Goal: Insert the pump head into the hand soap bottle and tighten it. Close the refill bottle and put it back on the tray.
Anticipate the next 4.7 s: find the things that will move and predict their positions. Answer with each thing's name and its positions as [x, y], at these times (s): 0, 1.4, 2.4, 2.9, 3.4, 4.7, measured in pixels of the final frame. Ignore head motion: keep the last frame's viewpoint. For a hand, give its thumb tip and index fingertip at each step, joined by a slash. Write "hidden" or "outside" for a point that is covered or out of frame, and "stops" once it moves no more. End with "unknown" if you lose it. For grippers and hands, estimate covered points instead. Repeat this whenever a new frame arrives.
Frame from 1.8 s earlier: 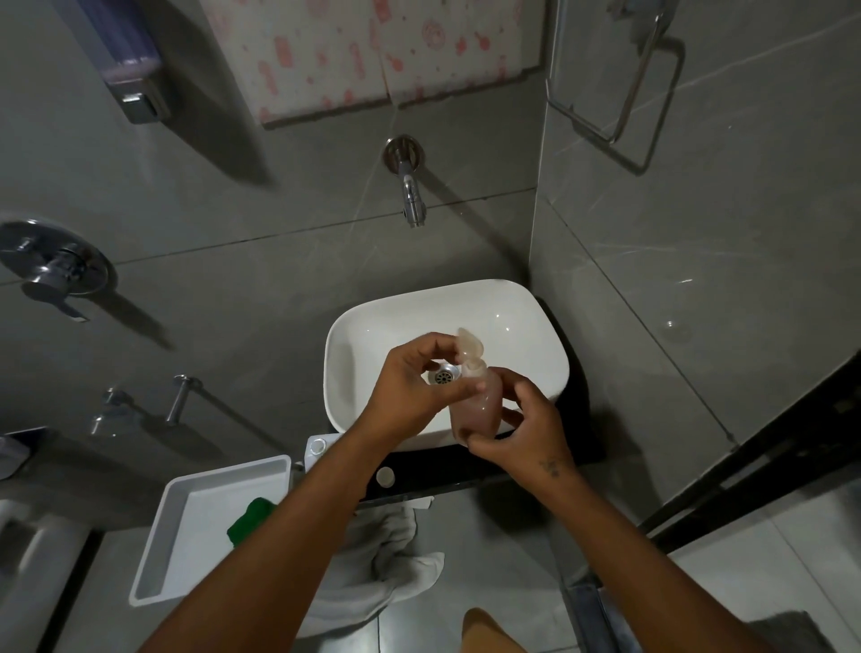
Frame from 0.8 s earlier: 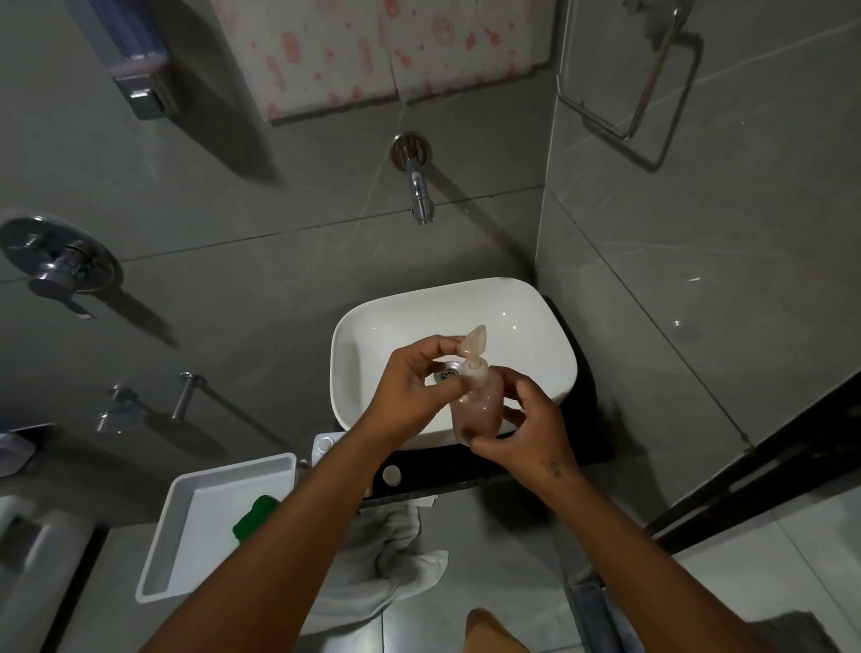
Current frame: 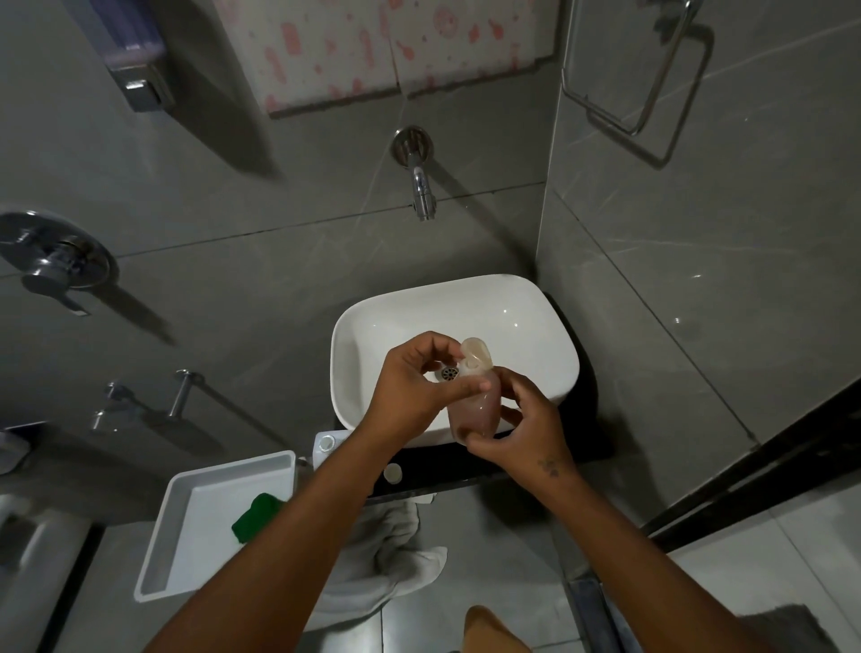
pink hand soap bottle: [475, 407] [576, 434] [579, 422] [580, 424] [574, 429] [574, 429]
translucent pump head: [475, 355] [589, 405] stops
white refill bottle: [330, 448] [330, 448] [330, 448] [330, 448] [330, 448] [344, 460]
left hand: [488, 382]/[466, 356] [567, 453]/[558, 413] [577, 439]/[568, 414] [580, 448]/[563, 419] [444, 510]/[431, 490] [354, 486]/[336, 439]
right hand: [458, 434]/[481, 370] [605, 435]/[600, 423] [597, 429]/[599, 420] [599, 429]/[599, 424] [493, 461]/[501, 451] [381, 487]/[382, 463]

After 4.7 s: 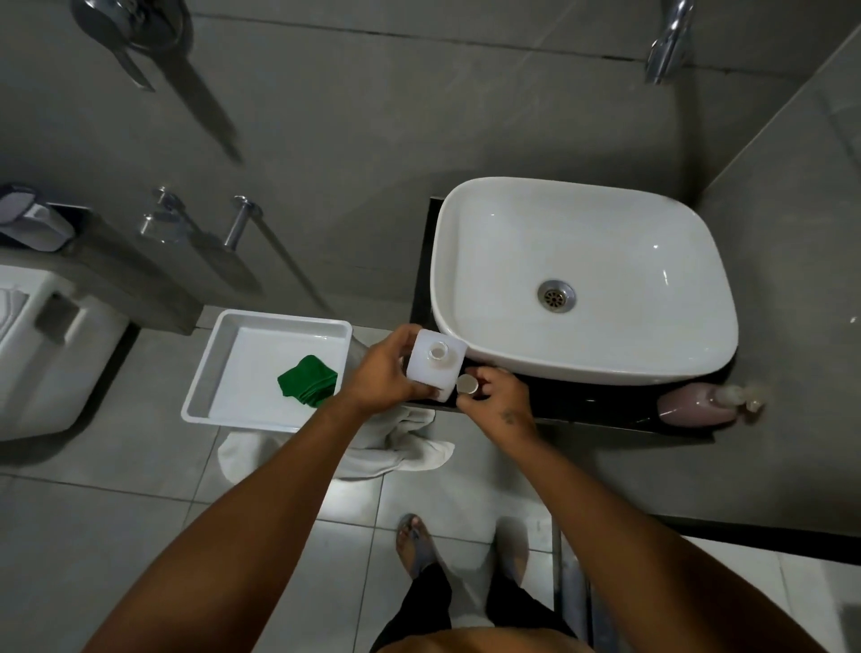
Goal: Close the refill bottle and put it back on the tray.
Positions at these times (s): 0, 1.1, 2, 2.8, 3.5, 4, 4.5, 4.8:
white refill bottle: [436, 365] [521, 297] [524, 299] [490, 313] [213, 354] [214, 368] stops
small white bottle cap: [467, 385] [571, 248] [572, 248] [489, 256] [190, 335] [194, 357] stops
left hand: [442, 397]/[432, 339] [539, 336]/[506, 254] [546, 328]/[508, 255] [509, 342]/[459, 275] [219, 380]/[201, 346] [213, 392]/[203, 366] [270, 415]/[258, 395] [272, 420]/[263, 400]
right hand: [460, 400]/[463, 375] [551, 265]/[563, 250] [555, 247]/[601, 222] [534, 237]/[500, 263] [228, 333]/[222, 338] [227, 356]/[229, 359] [286, 405]/[296, 363] [311, 390]/[294, 367]

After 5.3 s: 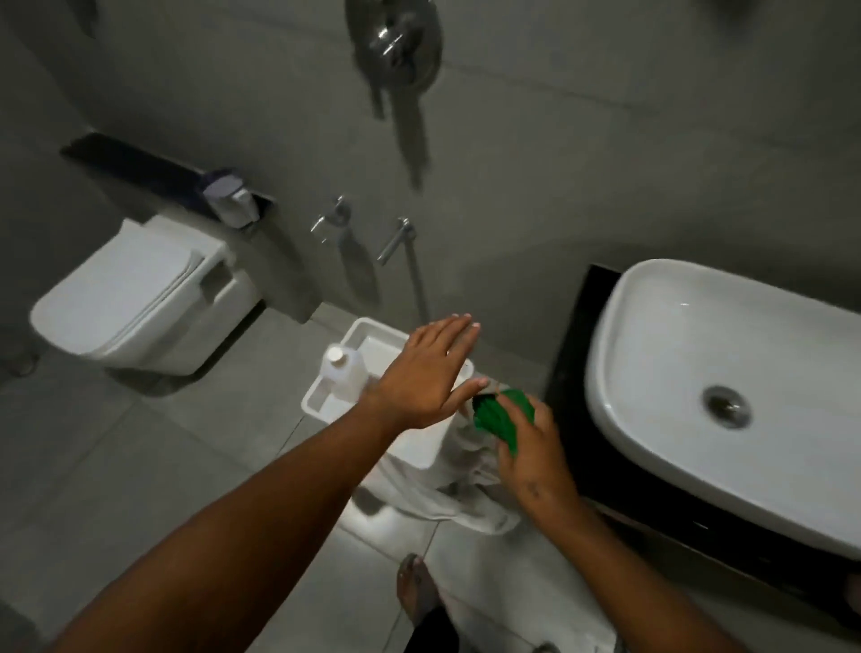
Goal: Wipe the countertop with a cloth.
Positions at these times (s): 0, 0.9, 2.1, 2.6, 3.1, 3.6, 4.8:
green cloth: [503, 415] [783, 574] [683, 529] [648, 506] [580, 466] [532, 452] [754, 552]
left hand: [484, 377]/[473, 328] [740, 487]/[779, 463] [766, 506]/[812, 509] [695, 458]/[731, 454] [642, 403]/[671, 384] [647, 404]/[671, 381] [710, 472]/[724, 438]
right hand: [501, 440]/[497, 397] [762, 594]/[794, 573] [668, 525]/[685, 515] [639, 521]/[660, 502] [559, 486]/[584, 453] [535, 469]/[541, 437] [743, 564]/[766, 547]

